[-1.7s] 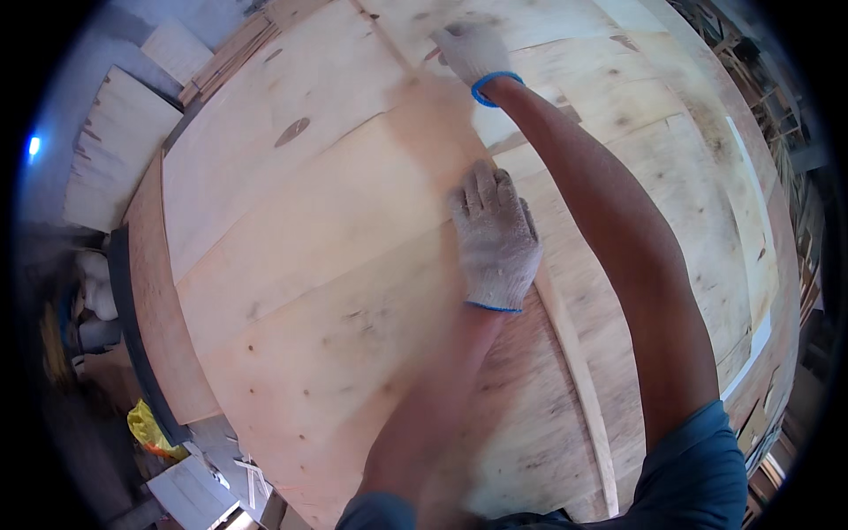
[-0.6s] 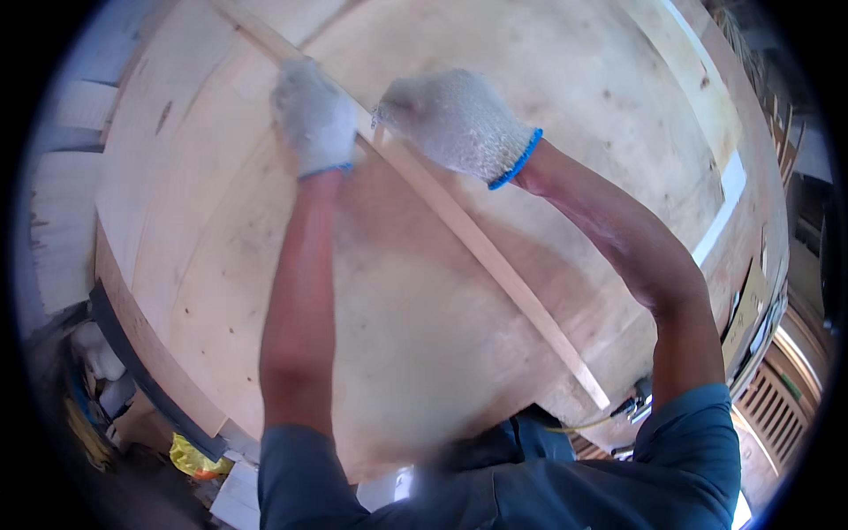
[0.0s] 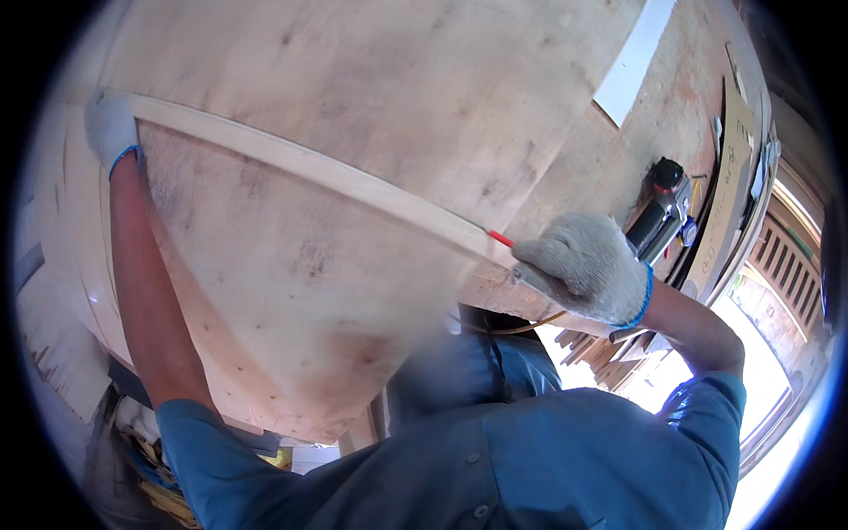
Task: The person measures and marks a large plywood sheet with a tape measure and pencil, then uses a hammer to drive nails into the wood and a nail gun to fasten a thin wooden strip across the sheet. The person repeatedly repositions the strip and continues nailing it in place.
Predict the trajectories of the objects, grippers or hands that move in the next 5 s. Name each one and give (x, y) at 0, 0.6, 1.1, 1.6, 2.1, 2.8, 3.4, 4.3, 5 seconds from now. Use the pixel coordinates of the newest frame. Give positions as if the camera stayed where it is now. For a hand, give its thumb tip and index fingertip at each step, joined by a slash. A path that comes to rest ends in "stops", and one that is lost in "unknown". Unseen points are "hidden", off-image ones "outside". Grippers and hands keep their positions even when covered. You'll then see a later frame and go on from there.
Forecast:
long thin wooden strip: (140, 107) (131, 105) (131, 105) (131, 105) (131, 105) (131, 105) (131, 105) (148, 33) (159, 41)
red pencil: (504, 240) (563, 285) (410, 352) (243, 360) (190, 346) (134, 260) (140, 263) hidden hidden
left hand: (111, 94)/(107, 92) (112, 146)/(97, 143) (335, 391)/(315, 383) (353, 404)/(340, 391) (317, 420)/(318, 411) (158, 365)/(153, 355) (63, 230)/(60, 215) unknown
right hand: (522, 273)/(523, 254) (596, 275)/(582, 271) (407, 346)/(414, 338) (236, 354)/(239, 363) (196, 345)/(194, 347) (144, 263)/(142, 264) (150, 277)/(148, 279) unknown

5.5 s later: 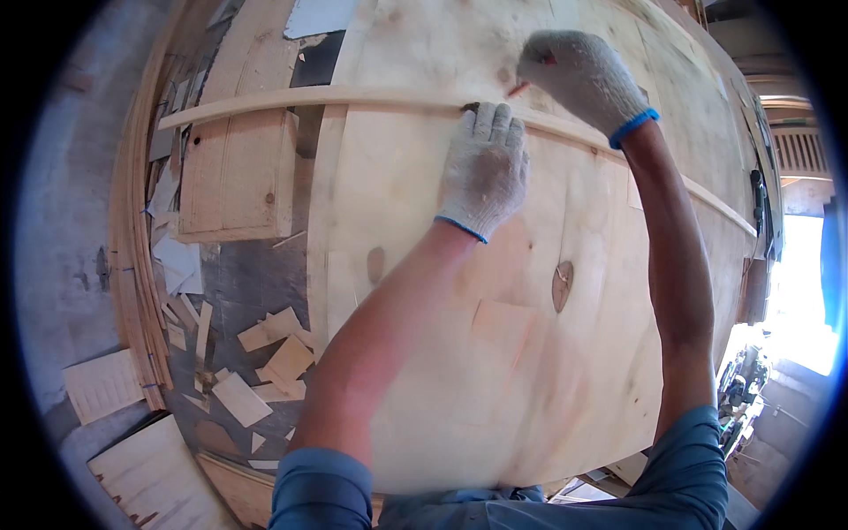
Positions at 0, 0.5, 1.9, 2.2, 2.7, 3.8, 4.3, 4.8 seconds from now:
long thin wooden strip: (576, 134) (570, 139) (598, 144) (606, 146) (609, 295) (764, 370) (724, 428) (741, 381)
red pencil: (521, 86) (528, 122) (639, 137) (671, 300) (585, 406) (561, 452) (632, 495) hidden
left hand: (526, 152)/(516, 127) (521, 150)/(520, 131) (522, 152)/(522, 129) (514, 141)/(519, 112) (469, 298)/(453, 284) unknown
right hand: (529, 74)/(534, 72) (503, 81)/(524, 101) (644, 109)/(646, 125) (686, 285)/(673, 296) (609, 410)/(597, 410) (570, 504)/(572, 497) (634, 506)/(643, 504) (638, 486)/(634, 483)

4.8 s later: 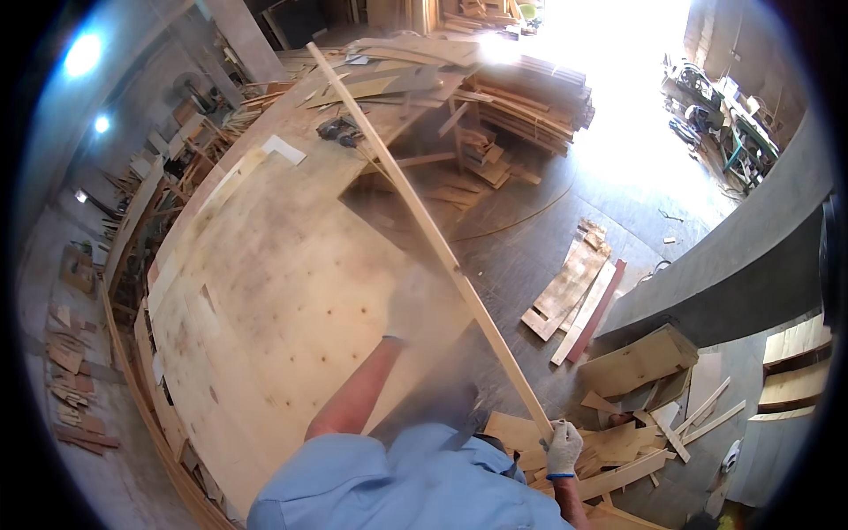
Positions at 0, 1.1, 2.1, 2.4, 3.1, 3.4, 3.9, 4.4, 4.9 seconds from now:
long thin wooden strip: (427, 225) (429, 48) (388, 55) stops
large plywood sheet: (272, 291) (272, 291) (270, 294) (287, 327) (274, 327) (264, 330) (273, 316) (263, 302) (258, 290)
left hand: (432, 282)/(427, 272) (435, 290)/(430, 283) (443, 317)/(449, 328) (484, 399)/(486, 392) (382, 428)/(380, 415) (357, 426)/(357, 410) (331, 443)/(333, 431) (278, 479)/(284, 466) (271, 439)/(283, 434)
right hand: (560, 422)/(550, 424) (495, 76)/(502, 76) (418, 70)/(415, 67) (432, 167)/(431, 171) (429, 277)/(429, 284) (405, 276)/(407, 281) (420, 300)/(422, 304) (409, 297)/(416, 304) (384, 258)/(394, 250)

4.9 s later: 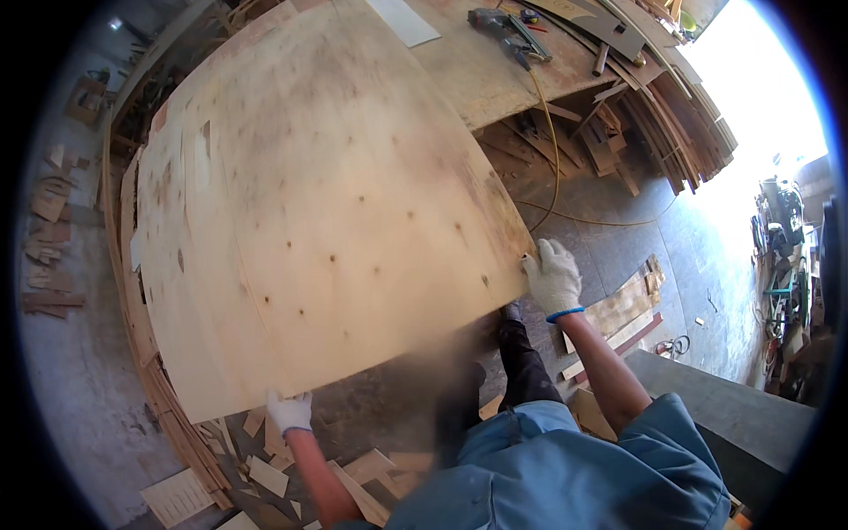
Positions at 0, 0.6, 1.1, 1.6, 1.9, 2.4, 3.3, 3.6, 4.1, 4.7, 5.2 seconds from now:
large plywood sheet: (305, 185) (270, 223) (270, 247) (300, 218) (339, 183) (337, 140) stops
claw hammer with wooden handle: (603, 56) (603, 56) (603, 56) (603, 56) (603, 56) (608, 53) (648, 13) (676, 10) (620, 172) (579, 213) (576, 214)
left hand: (269, 387)/(282, 377) (253, 377)/(255, 361) (255, 412)/(253, 394) (254, 411)/(263, 398) (287, 373)/(272, 370) (506, 167)/(504, 147) (508, 169)/(505, 151) (499, 178)/(497, 158) (508, 171)/(511, 160) stops
right hand: (528, 253)/(541, 245) (545, 229)/(540, 245) (575, 202)/(566, 209) (554, 237)/(557, 228) (556, 238)/(553, 247) (599, 73)/(603, 86) (650, 46)/(649, 44) (681, 42)/(687, 47) (627, 226)/(630, 224) (587, 268)/(588, 269) (585, 268)/(587, 271)

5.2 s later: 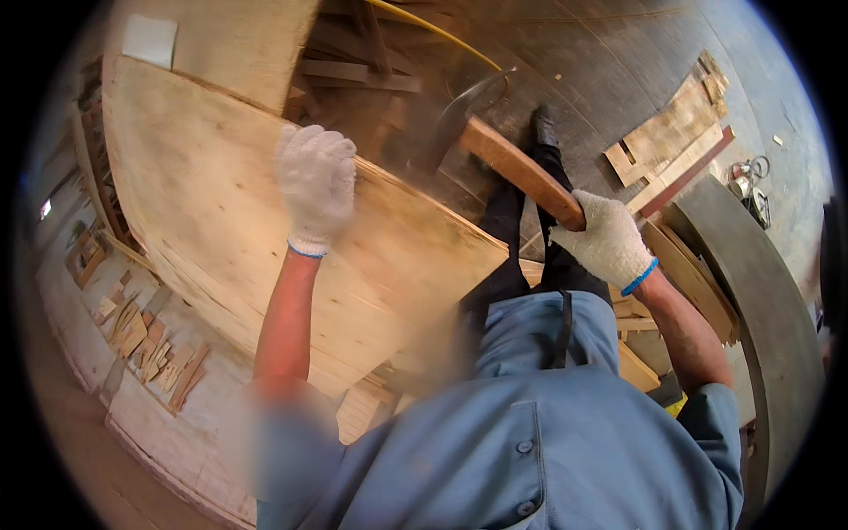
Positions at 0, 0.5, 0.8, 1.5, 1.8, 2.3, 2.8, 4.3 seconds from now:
claw hammer with wooden handle: (510, 162) (598, 316) (527, 296) (497, 294) (593, 280) (592, 255) (445, 472) (130, 48)
left hand: (349, 156)/(349, 145) (414, 193)/(422, 182) (440, 207)/(443, 199) (431, 199)/(434, 193) (436, 200)/(440, 194) (443, 202)/(444, 199) (447, 207)/(444, 201) (317, 128)/(275, 138)
right hand: (559, 228)/(571, 219) (545, 299)/(549, 293) (478, 306)/(475, 310) (463, 316)/(466, 309) (556, 289)/(556, 284) (578, 272)/(584, 262) (543, 335)/(542, 309) (151, 86)/(167, 86)

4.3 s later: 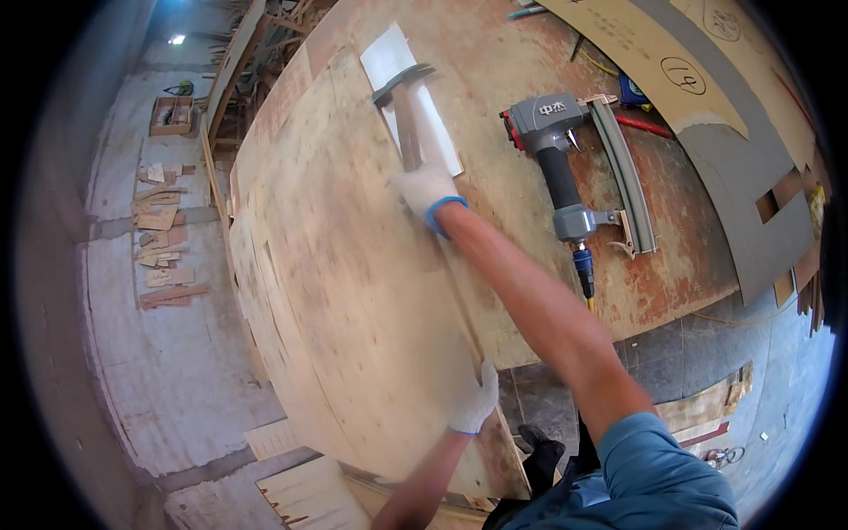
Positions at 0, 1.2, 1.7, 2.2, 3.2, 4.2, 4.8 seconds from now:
claw hammer with wooden handle: (408, 130) (395, 125) (379, 63) (377, 136) (512, 332) (572, 490) (495, 486)
left hand: (492, 363)/(458, 337) (496, 366)/(465, 341) (503, 363)/(472, 335) (504, 362)/(476, 334) (489, 351)/(462, 325) (514, 408)/(517, 404) (533, 467)/(535, 462)
right hand: (391, 179)/(402, 191) (383, 175)/(394, 179) (363, 95)/(370, 100) (360, 154)/(377, 168) (516, 395)/(529, 391) (542, 512)/(552, 510) (469, 486)/(467, 485)

